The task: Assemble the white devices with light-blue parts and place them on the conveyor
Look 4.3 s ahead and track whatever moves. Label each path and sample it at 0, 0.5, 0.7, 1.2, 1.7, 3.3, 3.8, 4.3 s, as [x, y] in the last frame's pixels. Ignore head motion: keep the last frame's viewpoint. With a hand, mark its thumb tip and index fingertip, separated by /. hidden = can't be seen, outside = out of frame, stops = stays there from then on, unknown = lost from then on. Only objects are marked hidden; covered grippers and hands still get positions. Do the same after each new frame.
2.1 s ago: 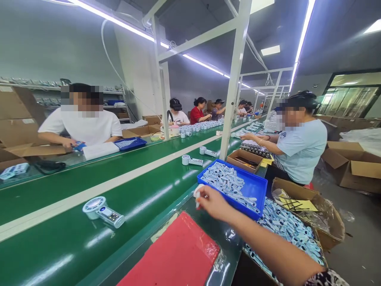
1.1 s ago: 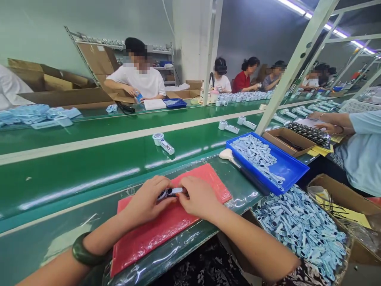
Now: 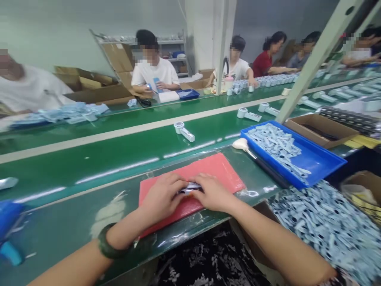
white handheld fan body: [189, 189] [177, 178] [169, 179] [171, 177] [181, 187] hidden hidden [169, 129]
light-blue cover with black button: [192, 187] [183, 175] [177, 176] [179, 174] [188, 183] hidden hidden hidden
light-blue cover with black button: hidden hidden hidden hidden hidden hidden [286, 144] [216, 171]
left hand: [183, 190]/[187, 185] [179, 179]/[183, 178] [181, 176]/[183, 174] [181, 177]/[181, 172] [184, 193]/[186, 184] unknown
right hand: [189, 190]/[186, 182] [188, 178]/[185, 178] [186, 177]/[184, 177] [184, 175]/[183, 175] [188, 191]/[186, 179] [279, 153]/[282, 154] [283, 145]/[282, 146] [216, 170]/[214, 169]

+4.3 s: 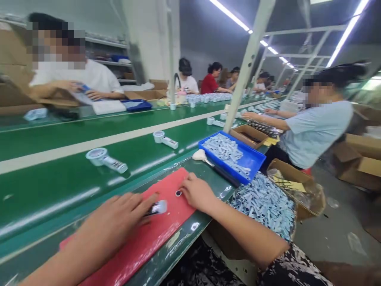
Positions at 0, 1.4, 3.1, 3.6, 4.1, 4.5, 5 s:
white handheld fan body: hidden [146, 231] [113, 162] stops
white handheld fan body: hidden hidden hidden outside [13, 228] [129, 228] [113, 238]
light-blue cover with black button: [180, 193] [150, 226] hidden hidden hidden hidden hidden
light-blue cover with black button: hidden hidden hidden hidden [129, 225] [166, 205] [122, 230]
right hand: [180, 191]/[178, 191] [147, 237]/[140, 222] unknown

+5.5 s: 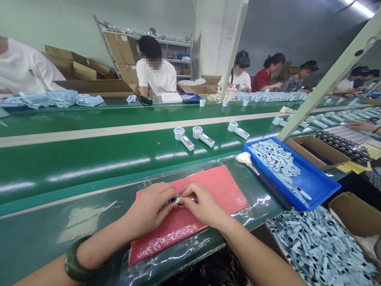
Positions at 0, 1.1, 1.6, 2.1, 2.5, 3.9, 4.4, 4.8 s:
white handheld fan body: [176, 200] [170, 211] [168, 174] [166, 140] hidden hidden hidden hidden
light-blue cover with black button: [181, 199] [182, 210] hidden hidden hidden hidden hidden hidden
left hand: [174, 200]/[176, 203] [173, 216]/[179, 205] unknown
right hand: [181, 199]/[182, 199] [183, 215]/[181, 200] [300, 187]/[294, 182] [295, 179]/[293, 179] [187, 178]/[181, 180] unknown

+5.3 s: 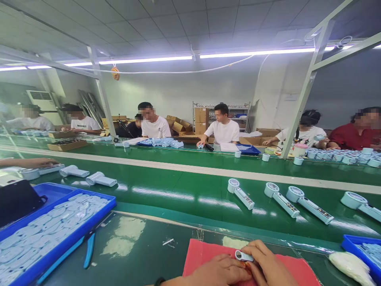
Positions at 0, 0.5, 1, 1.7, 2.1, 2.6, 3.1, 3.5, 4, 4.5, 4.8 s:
light-blue cover with black button: [244, 256] [254, 240] [251, 243] [250, 250] [251, 252] [251, 250] [251, 247] [251, 245] [249, 244] [249, 241] [251, 246]
left hand: outside/[254, 279] outside/[253, 281] outside/[251, 280] outside outside outside outside outside stops
right hand: [249, 261]/[238, 258] [258, 250]/[249, 242] [258, 251]/[249, 243] [256, 255]/[246, 250] [257, 255]/[246, 250] [258, 252]/[247, 249] [262, 253]/[250, 246] [257, 248]/[250, 242] [257, 248]/[252, 246] [255, 245]/[253, 243] [261, 251]/[255, 252]

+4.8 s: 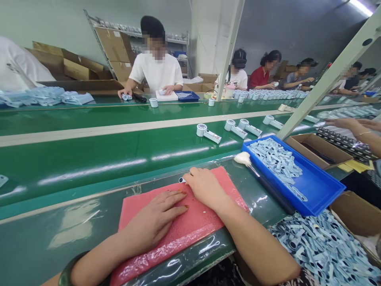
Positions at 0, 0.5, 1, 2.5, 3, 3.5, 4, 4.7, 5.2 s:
white handheld fan body: [2, 181] [2, 181] [2, 181] [2, 181] [2, 181] [2, 181] outside [168, 208] [166, 211]
light-blue cover with black button: [183, 180] [186, 174] [185, 183] [185, 184] [185, 184] [183, 182] [185, 179] [183, 201] [176, 206]
left hand: [171, 214]/[189, 211] [171, 215]/[187, 211] [175, 225]/[185, 215] [177, 225]/[184, 214] [176, 224]/[183, 216] [79, 171]/[98, 160] outside [170, 215]/[175, 200] [171, 208]/[174, 209]
right hand: [190, 180]/[187, 182] [191, 176]/[188, 175] [191, 183]/[184, 184] [190, 185]/[182, 184] [189, 184]/[182, 183] [184, 184]/[183, 183] [186, 181]/[184, 179] [188, 206]/[184, 204] [180, 204]/[182, 206]

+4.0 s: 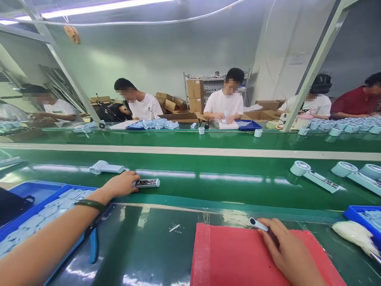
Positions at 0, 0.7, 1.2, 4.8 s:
white handheld fan body: [142, 183] [251, 261] [254, 266] [259, 175]
white handheld fan body: [107, 168] [107, 168] [107, 168] [181, 186]
light-blue cover with black button: [258, 224] [268, 260] [259, 262] hidden
left hand: [135, 187]/[138, 181] [248, 268]/[252, 249] [256, 263]/[255, 264] [171, 189]/[175, 184]
right hand: [262, 228]/[255, 222] [277, 273]/[269, 265] [263, 262]/[265, 265] [315, 280]/[304, 270]

